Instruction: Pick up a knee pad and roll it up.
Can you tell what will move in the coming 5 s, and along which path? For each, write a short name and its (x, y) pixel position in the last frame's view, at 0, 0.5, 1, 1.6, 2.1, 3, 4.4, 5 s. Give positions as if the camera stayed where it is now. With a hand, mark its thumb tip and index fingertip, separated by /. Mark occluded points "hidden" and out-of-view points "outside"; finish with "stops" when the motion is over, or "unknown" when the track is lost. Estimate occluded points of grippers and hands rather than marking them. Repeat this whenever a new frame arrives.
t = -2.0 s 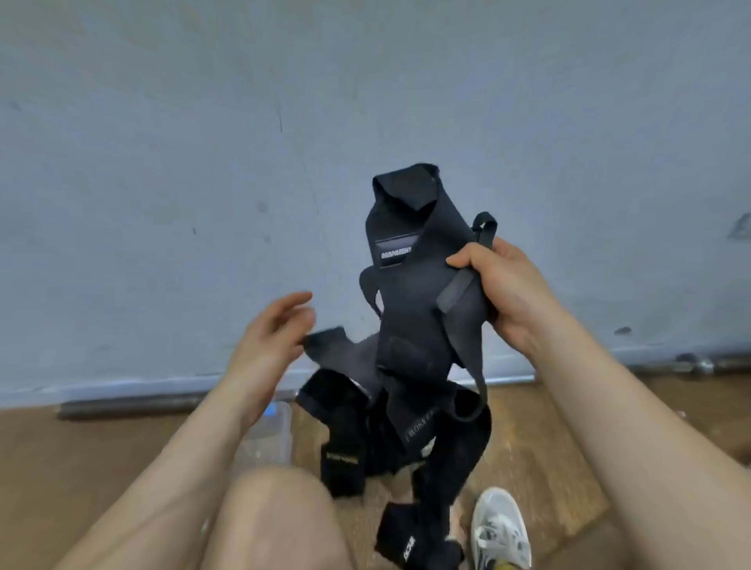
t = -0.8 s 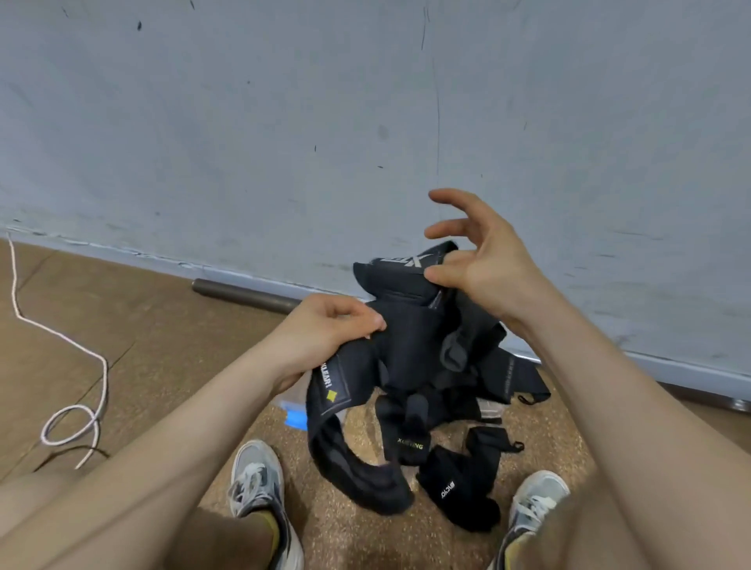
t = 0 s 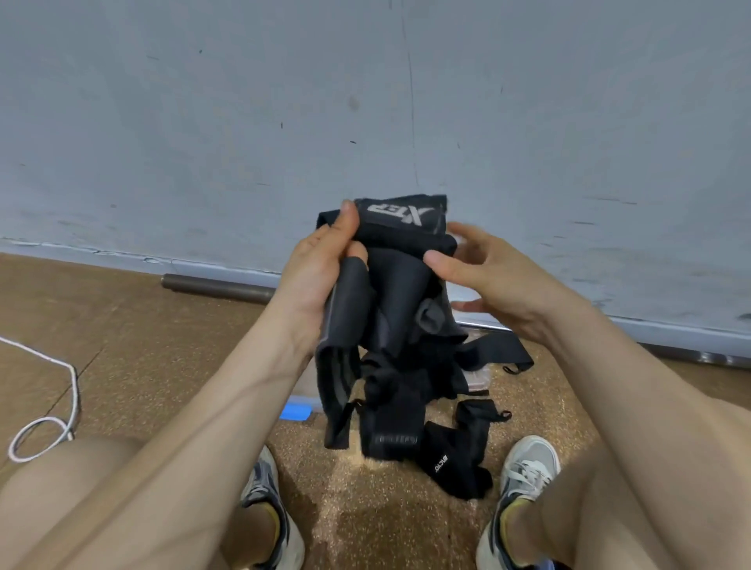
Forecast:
black XTEP wrap: (393, 221) (373, 151) (399, 178) hidden hidden hidden (417, 376) (417, 376)
black wrap with yellow diamond logo: (344, 317) (342, 287) (363, 276) (366, 406) stops
long black BOKEERSI wrap: (493, 353) (502, 364) (557, 397) (500, 395) (450, 365) (457, 353) (477, 310) (539, 264)
plain black elastic wrap: (405, 306) (465, 308) (529, 303) (490, 268) (456, 251) (407, 218) hidden (383, 274)
left hand: (352, 202)/(353, 251) (327, 148)/(357, 190) (371, 180)/(381, 217) (475, 260)/(484, 276) (433, 230)/(449, 230) (391, 221)/(392, 228) (507, 273)/(480, 255) (403, 250)/(395, 230)
right hand: (417, 268)/(420, 243) (478, 324)/(484, 335) (559, 263)/(563, 260) (565, 226)/(573, 225) (509, 277)/(499, 236) (467, 305)/(465, 306) (515, 257)/(497, 262) (555, 279)/(585, 286)

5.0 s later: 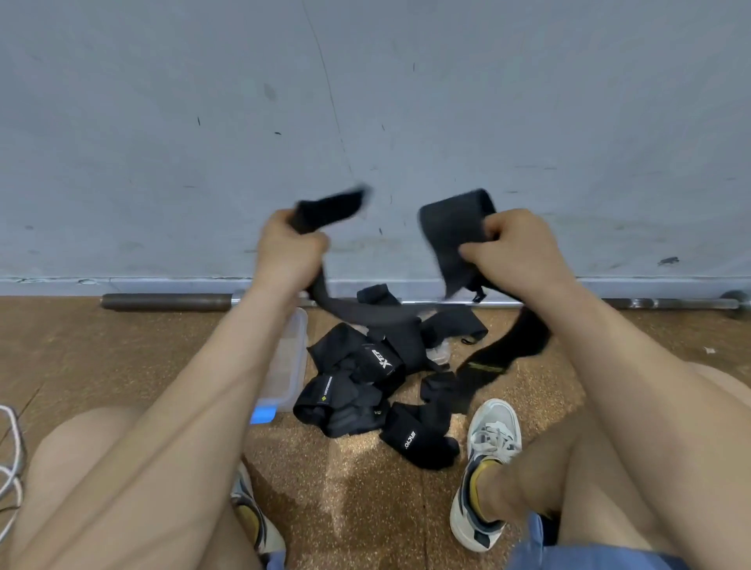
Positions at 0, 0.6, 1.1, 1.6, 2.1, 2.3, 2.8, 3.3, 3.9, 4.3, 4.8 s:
black XUEYING wrap with frayed label: (499, 356) (481, 374) stops
black XUEYING wrap: hidden hidden hidden hidden hidden hidden hidden hidden (404, 374) (412, 361) (417, 354)
black wrap with yellow diamond logo: (329, 397) (329, 397) (329, 397) (329, 397) (329, 397) (329, 397) (329, 397) (351, 403) (351, 411) (367, 373) (368, 357)
long black BOKEERSI wrap: (458, 235) (408, 265) (448, 274) (466, 327) (398, 431) (416, 438) (411, 425) stops
plain black elastic wrap: (329, 264) (359, 289) (385, 309) stops
black wrap with small white logo: (419, 437) (419, 437) (419, 437) (419, 437) (419, 437) (419, 437) (420, 378) (454, 319) stops
left hand: (328, 237)/(318, 218) (389, 264)/(390, 236) (426, 374)/(440, 345) (380, 456)/(378, 447) (338, 428)/(340, 407) (366, 423)/(381, 412) (421, 407)/(418, 405) (343, 404)/(349, 377) (341, 390)/(340, 376) (360, 370)/(356, 373) (353, 324)/(353, 335)
right hand: (474, 248)/(499, 250) (433, 227)/(426, 252) (485, 180)/(472, 173) (513, 243)/(513, 210) (422, 411)/(420, 404) (430, 444)/(428, 442) (419, 437)/(428, 430) (437, 404)/(436, 393) (411, 363)/(408, 357) (415, 356)/(410, 344) (416, 355)/(422, 333)

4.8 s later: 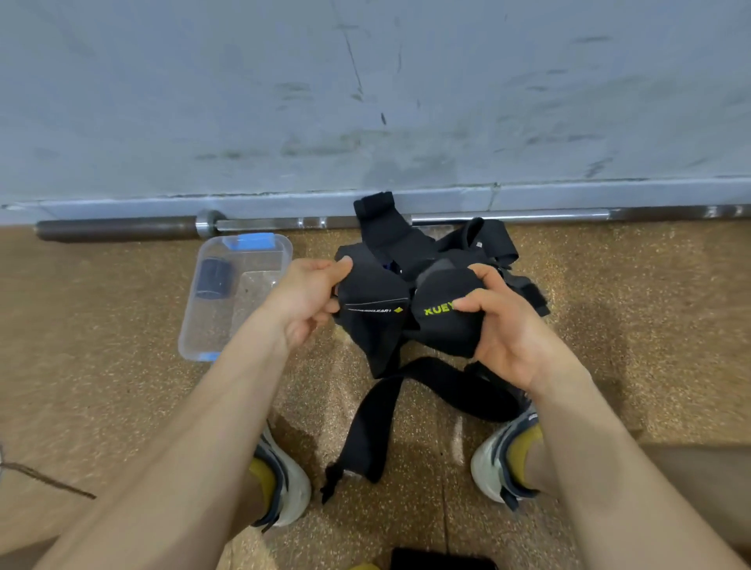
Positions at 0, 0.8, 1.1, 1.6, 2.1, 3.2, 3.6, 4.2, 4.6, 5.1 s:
black XUEYING wrap with frayed label: (524, 294) (524, 294) (524, 294) (494, 302) (488, 275) outside (384, 104) (407, 30) outside (354, 147)
black XUEYING wrap: (446, 308) (447, 324) (379, 265) (436, 302) (429, 280) (216, 135) outside outside (210, 99) outside
black wrap with yellow diamond logo: (373, 303) (360, 290) (360, 290) (360, 290) (360, 290) hidden hidden hidden hidden hidden
left hand: (350, 262)/(351, 279) (450, 328)/(455, 323) (387, 246)/(394, 217) (432, 297)/(442, 290) (424, 274)/(434, 267) (148, 7)/(177, 19) outside outside outside outside
right hand: (445, 310)/(454, 277) (465, 287)/(460, 281) (488, 283)/(471, 275) (530, 316)/(530, 287) (471, 268)/(476, 266) outside outside unknown

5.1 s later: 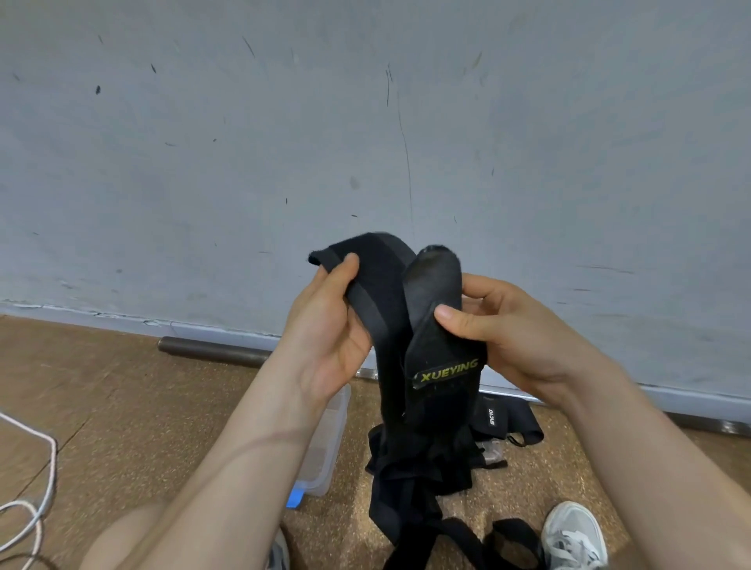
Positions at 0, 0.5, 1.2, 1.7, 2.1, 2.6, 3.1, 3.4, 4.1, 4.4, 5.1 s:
black XUEYING wrap with frayed label: (440, 358) (432, 355) (425, 346) (425, 345) (402, 340) (413, 355) (407, 386) (421, 342) (428, 343) (417, 358) (407, 351)
black XUEYING wrap: (373, 288) (361, 291) (379, 281) (397, 310) (395, 304) (407, 325) (377, 274) (403, 305) (428, 319) (413, 333) (401, 326)
left hand: (364, 265)/(378, 252) (360, 277)/(367, 265) (387, 272)/(409, 288) (411, 288)/(408, 279) (383, 283)/(362, 266) (408, 311)/(403, 265) (411, 312)/(394, 247) (364, 294)/(379, 228) (409, 315)/(412, 292) (407, 301)/(416, 307) (375, 291)/(394, 290)
right hand: (436, 311)/(415, 287) (418, 297)/(407, 276) (421, 291)/(418, 273) (412, 295)/(440, 284) (407, 286)/(439, 279) (425, 294)/(419, 277) (404, 332)/(392, 338) (425, 343)/(407, 343) (438, 308)/(430, 282) (410, 327)/(408, 318) (412, 341)/(401, 324)

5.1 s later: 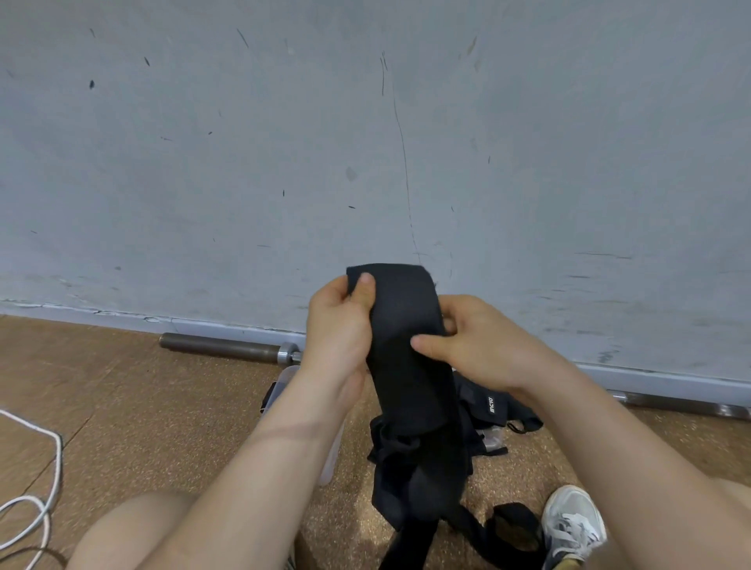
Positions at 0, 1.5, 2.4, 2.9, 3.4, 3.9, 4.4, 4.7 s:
black XUEYING wrap with frayed label: (405, 335) (443, 334) (465, 330) (400, 317) (426, 311) (410, 306) (418, 320) (403, 305)
black XUEYING wrap: (399, 311) (441, 316) (471, 306) (414, 294) (414, 275) (412, 268) (413, 296) (406, 272)
left hand: (373, 277)/(391, 276) (418, 289)/(423, 334) (438, 420)/(448, 393) (399, 354)/(390, 312) (393, 361)/(393, 316) (377, 330)/(374, 321) (386, 338)/(391, 321) (372, 315)/(365, 313)
right hand: (410, 326)/(399, 310) (434, 279)/(448, 269) (513, 245)/(498, 233) (405, 353)/(455, 256) (421, 312)/(453, 253) (383, 333)/(445, 229) (413, 329)/(431, 274) (385, 324)/(434, 242)

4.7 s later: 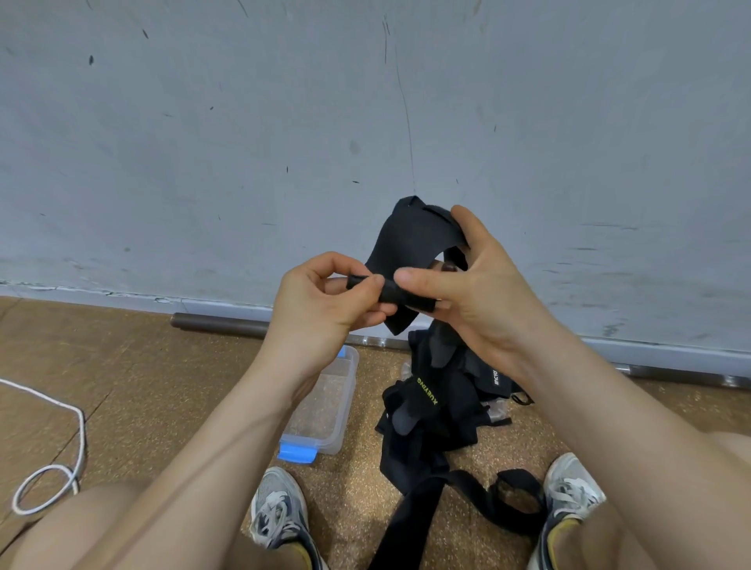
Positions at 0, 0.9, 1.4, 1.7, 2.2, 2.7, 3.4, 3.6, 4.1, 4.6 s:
black XUEYING wrap with frayed label: (408, 270) (398, 284) (411, 263) (409, 263) (412, 278) (407, 258) (403, 266) (397, 258) (400, 262) (410, 268)
black XUEYING wrap: (411, 237) (390, 267) (417, 220) (417, 218) (408, 255) (421, 219) (405, 238) (413, 224) (412, 226) (415, 240)
left hand: (378, 280)/(371, 278) (388, 282)/(385, 273) (397, 282)/(392, 282) (382, 283)/(386, 276) (392, 295)/(395, 273) (382, 273)/(378, 272) (392, 287)/(391, 272) (380, 270)/(375, 275) (379, 292)/(377, 280) (389, 324)/(395, 268)
right hand: (390, 287)/(439, 209) (396, 278)/(396, 260) (403, 277)/(455, 187) (393, 280)/(450, 182) (414, 290)/(426, 236) (408, 281)/(455, 176) (413, 288)/(430, 215) (405, 290)/(452, 188) (385, 307)/(445, 185) (425, 293)/(405, 233)

